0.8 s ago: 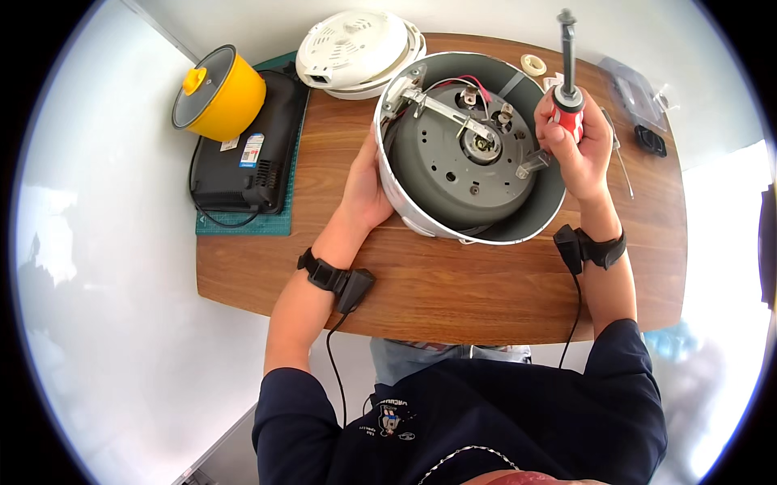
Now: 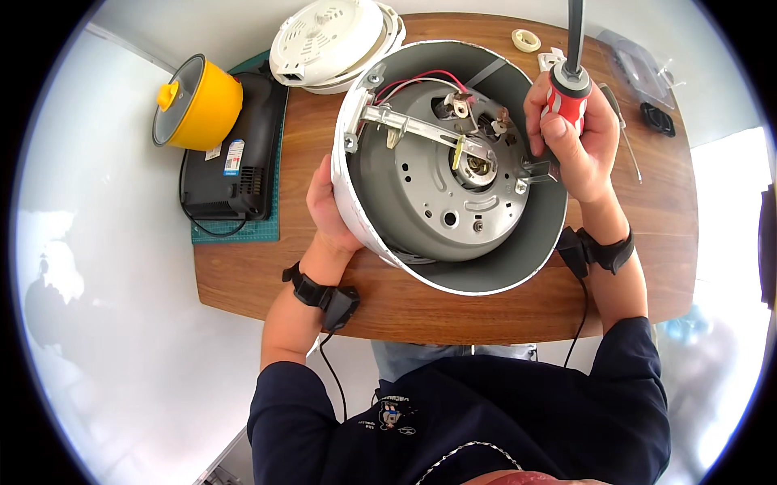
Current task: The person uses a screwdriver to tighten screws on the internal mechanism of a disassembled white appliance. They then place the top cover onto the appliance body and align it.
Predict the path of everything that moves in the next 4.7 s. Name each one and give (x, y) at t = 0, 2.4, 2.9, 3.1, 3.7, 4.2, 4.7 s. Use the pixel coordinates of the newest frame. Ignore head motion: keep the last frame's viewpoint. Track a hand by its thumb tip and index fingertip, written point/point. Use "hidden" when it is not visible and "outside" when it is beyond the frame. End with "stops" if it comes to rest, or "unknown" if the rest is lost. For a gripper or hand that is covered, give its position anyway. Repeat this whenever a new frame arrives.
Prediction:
white rice cooker body: (447, 167) hidden hidden hidden (384, 168) (383, 166) (380, 163)
stars-and-stripes screwdriver: (569, 85) (559, 196) (559, 197) (553, 196) (560, 183) (554, 183) (552, 182)
right hand: (537, 121)/(530, 93) (594, 232)/(615, 175) (607, 229)/(624, 173) (623, 230)/(643, 171) (640, 239)/(673, 158) (650, 234)/(680, 150) (646, 239)/(673, 133)

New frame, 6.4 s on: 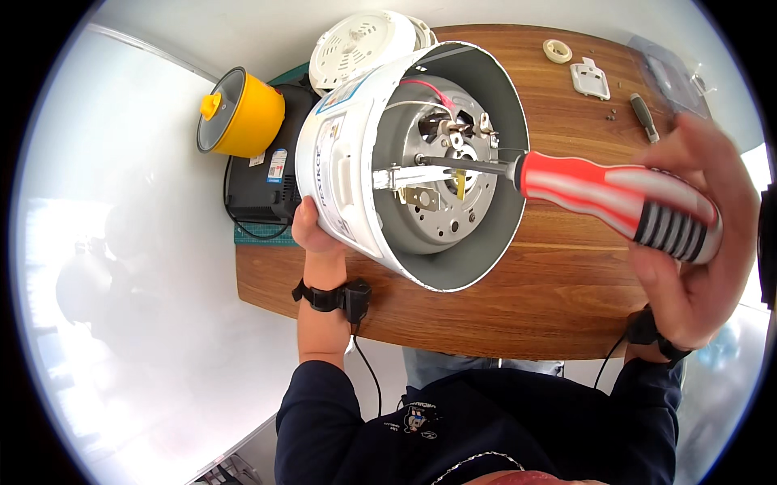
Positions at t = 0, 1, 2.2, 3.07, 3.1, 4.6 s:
right hand: (650, 253)/(689, 92) (649, 235)/(660, 82) (677, 235)/(685, 106) (673, 222)/(671, 95) (674, 220)/(670, 94) (619, 236)/(642, 158)

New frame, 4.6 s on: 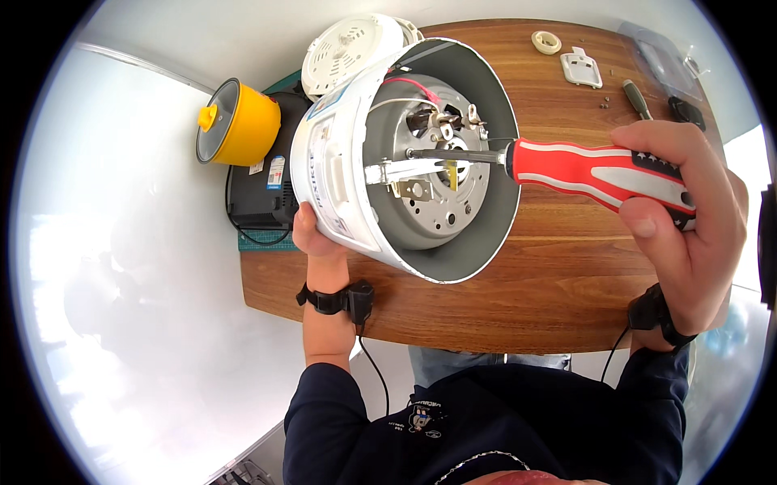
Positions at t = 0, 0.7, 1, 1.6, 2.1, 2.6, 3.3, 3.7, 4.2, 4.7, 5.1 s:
white rice cooker body: (406, 159) (411, 159) (412, 158) (412, 155) (401, 140) (428, 137) (438, 136) (452, 144) (472, 148) (477, 162) (484, 171)
stars-and-stripes screwdriver: (544, 164) (554, 160) (557, 144) (551, 125) (627, 12) (535, 32) (527, 29) (538, 27) (556, 39) (525, 48) (517, 61)
left hand: (284, 210)/(320, 156) (282, 212)/(321, 161) (285, 214)/(331, 162) (297, 214)/(331, 161) (296, 179)/(324, 138) (328, 163)/(356, 131) (349, 143)/(365, 120) (381, 150)/(387, 129) (391, 155)/(396, 138) (405, 159)/(406, 137) (402, 160)/(408, 140)
right hand: (608, 215)/(630, 135) (629, 151)/(637, 131) (637, 115)/(641, 119) (614, 94)/(615, 100) (662, 50)/(631, 27) (541, 63)/(523, 64) (529, 77)/(529, 64) (542, 70)/(539, 60) (562, 76)/(539, 66) (546, 89)/(535, 75) (530, 100)/(524, 89)

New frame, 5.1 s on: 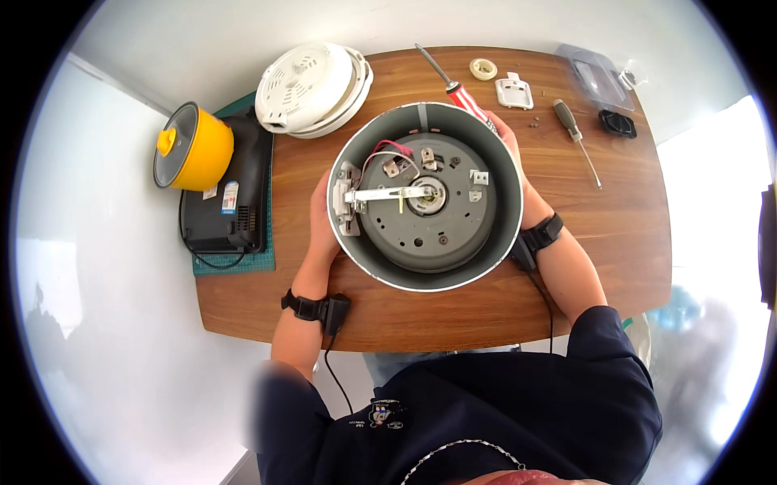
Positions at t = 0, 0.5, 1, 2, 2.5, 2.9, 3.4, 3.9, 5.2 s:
stars-and-stripes screwdriver: (458, 92) (565, 68) (598, 94) (561, 101) (547, 109) (561, 95) (547, 99) (545, 110) (546, 112)
left hand: (349, 184)/(354, 166) (352, 145)/(361, 144) (364, 147)/(367, 141) (362, 149)/(367, 142) (353, 144)/(366, 144) (353, 143)/(366, 142) (361, 147)/(368, 141) stops
right hand: (466, 128)/(462, 116) (566, 88)/(549, 81) (571, 90)/(568, 91) (552, 110)/(561, 114) (542, 119)/(550, 116) (546, 102)/(554, 103) (541, 109)/(548, 110) (542, 121)/(550, 120) (546, 127)/(548, 119)

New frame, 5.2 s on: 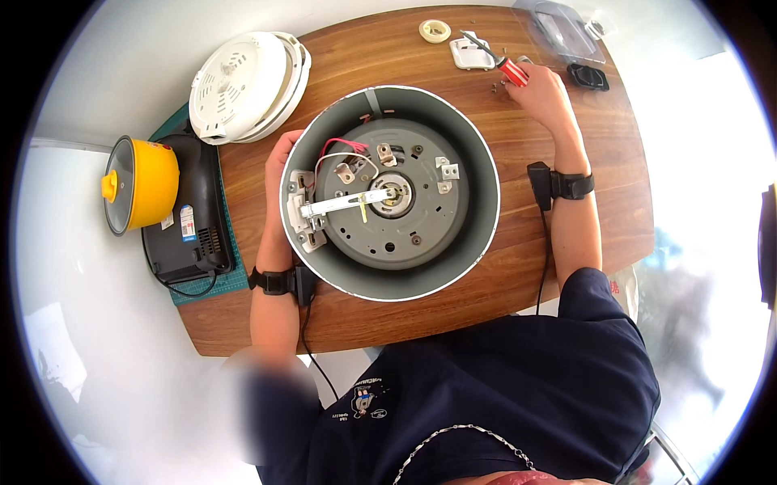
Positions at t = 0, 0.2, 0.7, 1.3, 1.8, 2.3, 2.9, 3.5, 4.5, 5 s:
white rice cooker body: (390, 193) (390, 193) (390, 193) (390, 193) (390, 193) (389, 187) (426, 177) (528, 140) (442, 171) (391, 186)
stars-and-stripes screwdriver: (509, 68) (512, 66) (522, 60) (489, 56) (516, 49) (483, 103) (525, 103) (639, 111) (542, 102) (490, 108)
left hand: (314, 144)/(317, 134) (312, 144)/(316, 135) (304, 135)/(311, 130) (321, 150)/(318, 134) (242, 137)/(253, 125) (283, 158)/(302, 149) (291, 158)/(306, 150) (281, 151)/(296, 145) (267, 140)/(278, 119) (270, 138)/(277, 123)
right hand: (510, 84)/(511, 76) (511, 82)/(513, 74) (517, 71)/(521, 63) (486, 67)/(491, 55) (491, 65)/(489, 63) (465, 138)/(466, 117) (510, 134)/(516, 131) (618, 129)/(611, 122) (522, 130)/(517, 118) (470, 133)/(486, 143)

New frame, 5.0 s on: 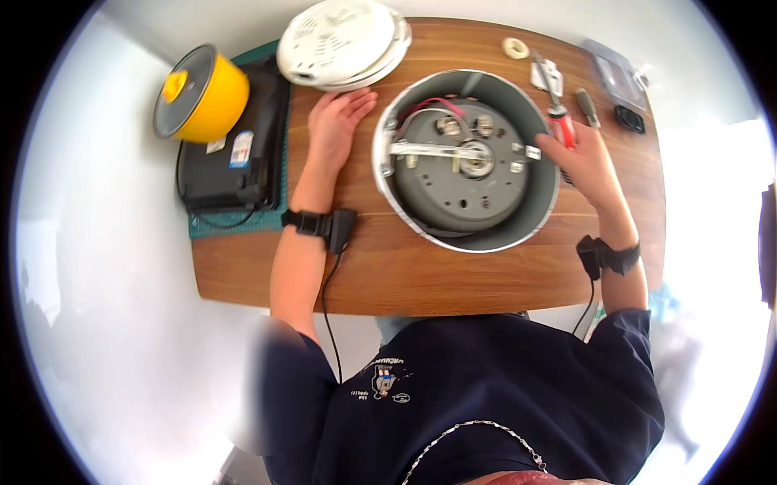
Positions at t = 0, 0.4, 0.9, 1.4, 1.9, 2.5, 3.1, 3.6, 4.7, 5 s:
white rice cooker body: (466, 161) (457, 161) (449, 165) (446, 166) (451, 162) stops
stars-and-stripes screwdriver: (560, 120) (540, 118) (529, 123) (539, 118) (544, 116) (543, 115) (543, 116) (543, 115) (544, 113) (566, 100)
left hand: (347, 97)/(356, 86) (341, 109)/(339, 107) (367, 106)/(370, 100) (371, 107)/(373, 102) (379, 106)/(378, 100) (359, 79)/(367, 70) (407, 101)/(423, 92) (415, 105)/(414, 101) (398, 98)/(404, 94) (405, 108)/(408, 103)
right hand: (540, 136)/(549, 149) (529, 128)/(524, 142) (516, 133)/(518, 136) (522, 127)/(525, 131) (528, 119)/(526, 119) (528, 119)/(525, 117) (527, 119)/(525, 116) (528, 119)/(524, 116) (529, 118)/(526, 115) (546, 106)/(545, 102)

